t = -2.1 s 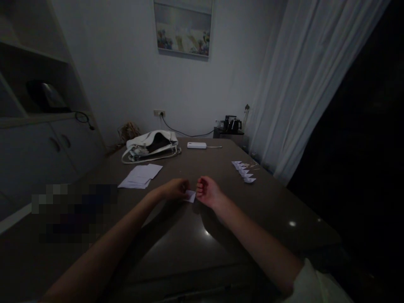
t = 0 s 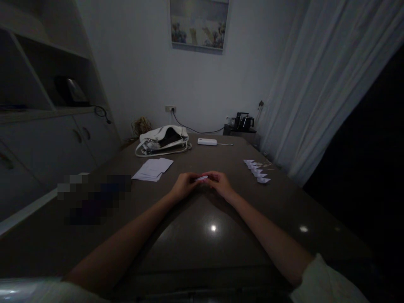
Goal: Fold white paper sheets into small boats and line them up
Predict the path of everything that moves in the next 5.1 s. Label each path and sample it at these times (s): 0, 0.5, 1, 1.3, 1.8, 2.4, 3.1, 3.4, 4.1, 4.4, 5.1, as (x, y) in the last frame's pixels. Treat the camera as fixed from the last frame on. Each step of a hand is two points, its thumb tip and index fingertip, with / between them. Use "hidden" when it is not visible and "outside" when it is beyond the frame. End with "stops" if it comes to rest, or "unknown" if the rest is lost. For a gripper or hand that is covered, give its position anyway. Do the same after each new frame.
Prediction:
left hand: (204, 181)/(204, 178) (205, 178)/(204, 183) (204, 179)/(204, 184) (204, 180)/(203, 184) (205, 180)/(202, 188) (204, 180)/(200, 188) (204, 179)/(199, 189) (206, 181)/(201, 189) (207, 184)/(201, 190) (206, 184)/(201, 187) (206, 181)/(201, 186)

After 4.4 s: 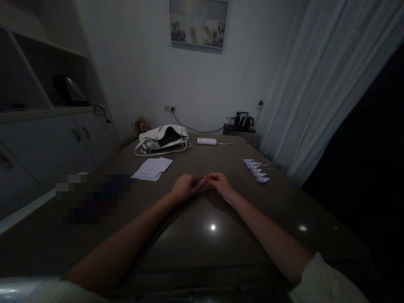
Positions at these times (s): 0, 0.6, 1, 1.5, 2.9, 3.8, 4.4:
left hand: (206, 183)/(201, 187) (206, 181)/(201, 185) (205, 178)/(200, 184) (200, 177)/(198, 184) (204, 177)/(205, 173) (203, 179)/(205, 174) (203, 176)/(204, 177)

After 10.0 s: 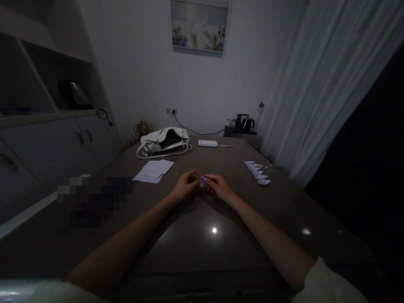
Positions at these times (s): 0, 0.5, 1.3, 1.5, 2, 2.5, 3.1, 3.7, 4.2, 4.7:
left hand: (203, 181)/(203, 178) (205, 180)/(204, 179) (207, 184)/(207, 182) (205, 182)/(205, 180) (208, 180)/(206, 183) (204, 177)/(203, 179) (204, 177)/(202, 180) (204, 177)/(201, 180) (205, 179)/(199, 186) (205, 177)/(199, 185)
right hand: (204, 179)/(199, 177) (204, 180)/(205, 180) (206, 181)/(207, 182) (204, 181)/(206, 179) (204, 179)/(207, 181) (207, 175)/(205, 177) (203, 180)/(203, 181) (202, 180)/(202, 184) stops

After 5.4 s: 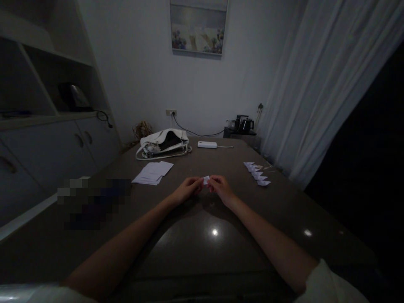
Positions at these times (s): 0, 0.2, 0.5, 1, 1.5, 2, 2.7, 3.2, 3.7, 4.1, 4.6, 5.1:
left hand: (204, 178)/(201, 189) (206, 180)/(202, 189) (207, 186)/(208, 191) (206, 180)/(206, 193) (203, 179)/(198, 186) (204, 178)/(201, 187) (206, 184)/(202, 193) (204, 182)/(201, 188) (203, 182)/(202, 185) (202, 184)/(200, 186) (199, 181)/(198, 182) (198, 181)/(203, 180)
right hand: (207, 180)/(208, 186) (207, 180)/(208, 186) (203, 181)/(206, 192) (204, 178)/(209, 191) (201, 180)/(205, 194) (202, 181)/(204, 193) (203, 180)/(203, 189) (204, 181)/(203, 182) (203, 183)/(203, 183) (202, 184)/(202, 185) (206, 180)/(206, 181) (207, 179)/(208, 180)

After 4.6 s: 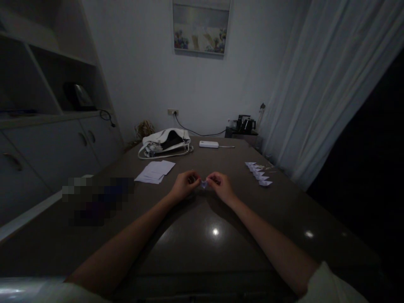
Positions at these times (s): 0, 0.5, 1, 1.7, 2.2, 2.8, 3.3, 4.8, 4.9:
left hand: (201, 180)/(200, 181) (200, 181)/(204, 180) (207, 188)/(202, 185) (207, 188)/(205, 185) (206, 184)/(205, 185) (206, 182)/(203, 186) stops

